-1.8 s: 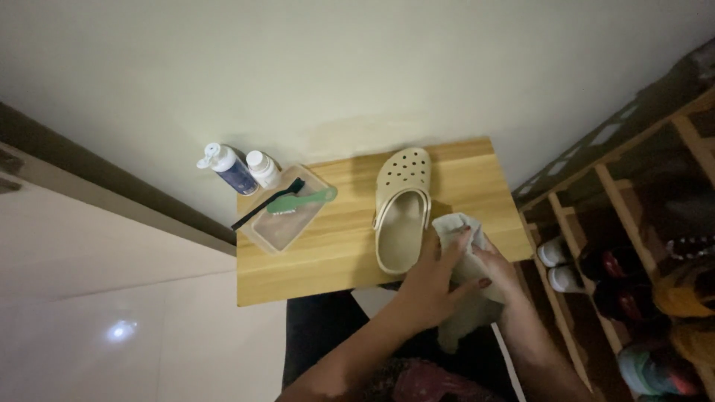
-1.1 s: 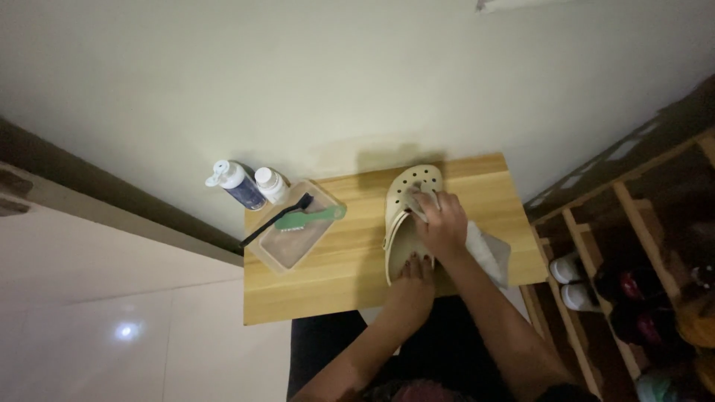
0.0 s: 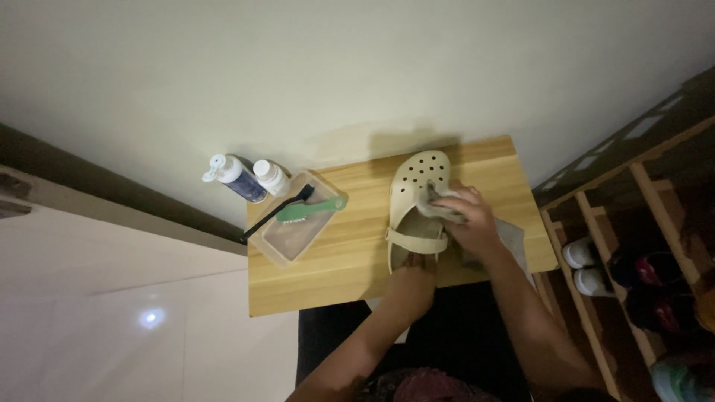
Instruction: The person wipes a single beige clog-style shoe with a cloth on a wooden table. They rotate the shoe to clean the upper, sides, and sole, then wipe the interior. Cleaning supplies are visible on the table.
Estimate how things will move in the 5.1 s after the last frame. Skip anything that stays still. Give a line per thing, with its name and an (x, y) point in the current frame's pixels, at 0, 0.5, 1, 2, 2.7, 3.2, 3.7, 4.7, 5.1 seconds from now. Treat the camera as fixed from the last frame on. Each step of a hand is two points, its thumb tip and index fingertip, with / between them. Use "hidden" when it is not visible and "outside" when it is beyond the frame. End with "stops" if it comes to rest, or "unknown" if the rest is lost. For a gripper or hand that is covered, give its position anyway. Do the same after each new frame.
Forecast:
grey cleaning cloth: (475, 226) (483, 219) (464, 213) (491, 228) (508, 252) (507, 250) (471, 217) (454, 209) (445, 211)
left hand: (430, 281)/(424, 281) (423, 281)/(419, 286) (425, 278)/(420, 283) (420, 273)/(417, 277) (423, 276)/(420, 260) (422, 272)/(419, 258) (420, 278)/(416, 286) (425, 268)/(423, 278) (430, 265)/(429, 275)
right hand: (436, 217)/(436, 203) (414, 199)/(414, 183) (428, 184)/(442, 185) (442, 163)/(445, 159) (442, 212)/(444, 202) (440, 208)/(442, 200) (396, 195)/(410, 187) (449, 167)/(466, 158) (436, 195)/(435, 187)

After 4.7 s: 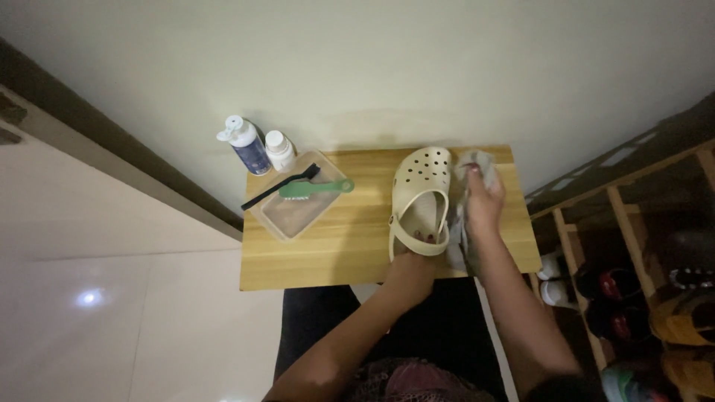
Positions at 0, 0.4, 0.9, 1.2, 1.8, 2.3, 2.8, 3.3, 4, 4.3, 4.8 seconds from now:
grey cleaning cloth: (463, 210) (449, 212) (541, 198) (496, 218) (494, 202) (500, 212) (502, 217) (594, 230) (603, 163) (487, 225) (492, 235)
left hand: (425, 265)/(422, 274) (432, 262)/(429, 271) (423, 268)/(427, 266) (423, 271)/(419, 280) (425, 273)/(421, 282) (422, 274)/(417, 281) (420, 275)/(417, 282) (424, 279)/(423, 255) (431, 276)/(428, 250) (423, 276)/(419, 286) (430, 276)/(425, 283)
right hand: (466, 168)/(479, 163) (442, 195)/(443, 188) (548, 189)/(567, 184) (523, 194)/(533, 211) (482, 248)/(483, 238) (491, 237)/(487, 249) (514, 250)/(506, 244) (648, 266)/(633, 218) (582, 213)/(579, 205) (473, 281)/(464, 275) (504, 215)/(504, 210)

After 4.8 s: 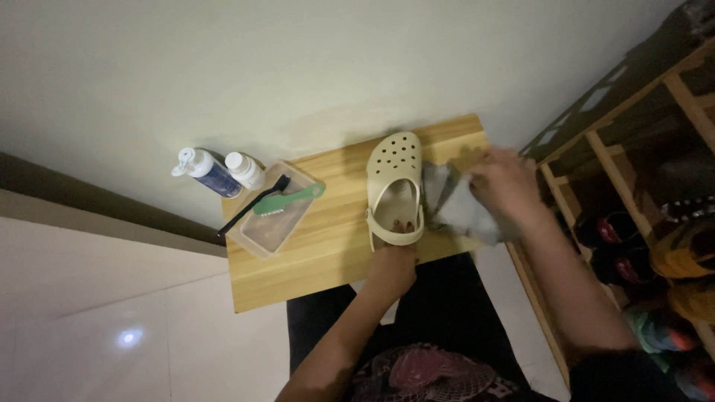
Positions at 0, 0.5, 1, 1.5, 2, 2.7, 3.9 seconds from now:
grey cleaning cloth: (463, 205) (460, 197) (437, 137) (427, 197) (396, 162) (380, 148) (436, 156)
right hand: (470, 184)/(470, 179) (439, 231)/(441, 195) (443, 163)/(448, 135) (419, 206)/(421, 186) (402, 191)/(406, 167) (377, 185)/(379, 154) (468, 136)/(463, 134)

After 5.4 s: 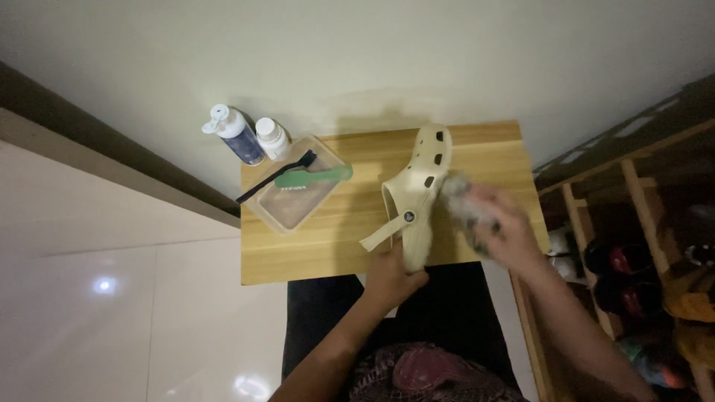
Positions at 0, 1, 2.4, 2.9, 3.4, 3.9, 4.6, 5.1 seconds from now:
beige clog shoe: (416, 198) (411, 197) (416, 197) (422, 195) (415, 197) (420, 192) (409, 216) (420, 228)
grey cleaning cloth: (467, 210) (434, 238) (459, 189) (466, 186) (462, 171) (482, 164) (492, 199) (502, 223)
left hand: (422, 271)/(407, 242) (420, 261)/(409, 250) (426, 269)/(408, 254) (425, 264)/(407, 254) (413, 273)/(400, 225) (414, 267)/(407, 231) (361, 281)/(348, 270) (362, 279)/(361, 266)
right hand: (473, 222)/(468, 196) (436, 243)/(428, 215) (451, 184)/(441, 163) (458, 176)/(458, 156) (452, 151)/(445, 131) (481, 145)/(480, 129) (478, 187)/(470, 164) (480, 220)/(487, 191)

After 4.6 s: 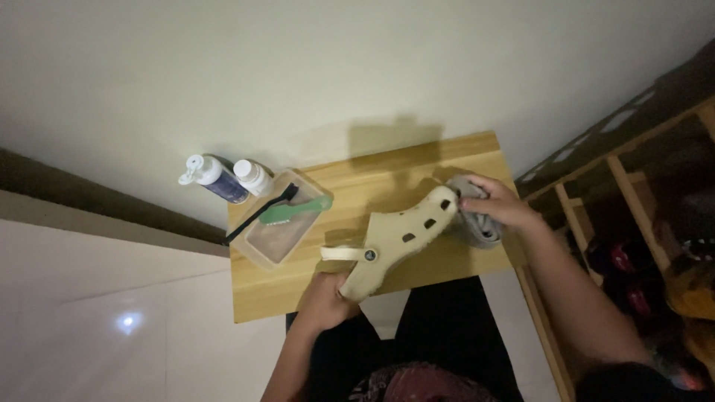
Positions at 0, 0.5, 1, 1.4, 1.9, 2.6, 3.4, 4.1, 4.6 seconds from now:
beige clog shoe: (394, 239) (407, 249) (407, 250) (399, 244) (391, 233) (392, 231) (383, 238) (383, 241) (391, 235)
grey cleaning cloth: (475, 213) (489, 236) (489, 220) (453, 222) (443, 221) (469, 193) (395, 170) (397, 176) (397, 177)
left hand: (353, 308)/(338, 299) (354, 306)/(352, 293) (352, 307)/(352, 293) (348, 303)/(351, 291) (354, 301)/(357, 285) (362, 267)/(379, 253) (384, 286)/(359, 244) (381, 288)/(358, 250) (383, 291)/(361, 250)
right hand: (459, 203)/(451, 181) (467, 235)/(471, 205) (489, 179)/(490, 188) (467, 189)/(456, 205) (452, 175)/(445, 180) (483, 160)/(491, 152) (383, 178)/(397, 201) (390, 196)/(394, 207) (379, 151)/(390, 173)

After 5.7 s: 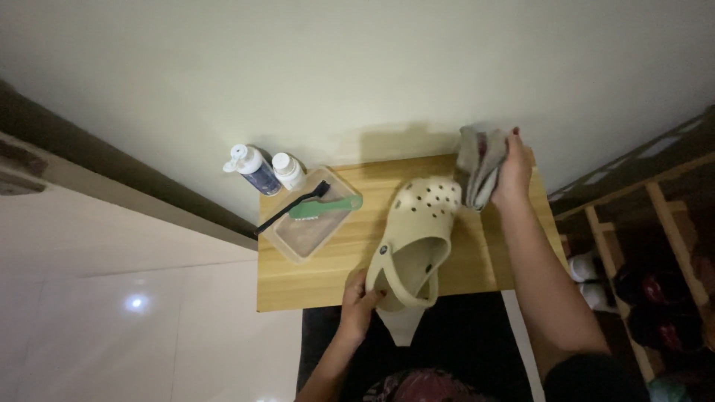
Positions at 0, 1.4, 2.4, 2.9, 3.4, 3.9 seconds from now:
beige clog shoe: (414, 242) (432, 247) (427, 252) (426, 250) (418, 248) (418, 224)
grey cleaning cloth: (478, 166) (473, 189) (473, 185) (478, 186) (454, 209) (472, 201)
left hand: (380, 293)/(383, 274) (442, 257)/(434, 237) (434, 208)/(425, 210) (429, 215)/(431, 209) (409, 241)/(381, 199) (409, 227)/(398, 186)
right hand: (511, 131)/(497, 140) (477, 151)/(474, 156) (427, 190)/(427, 178) (491, 147)/(487, 153) (422, 215)/(436, 227) (481, 174)/(481, 174)

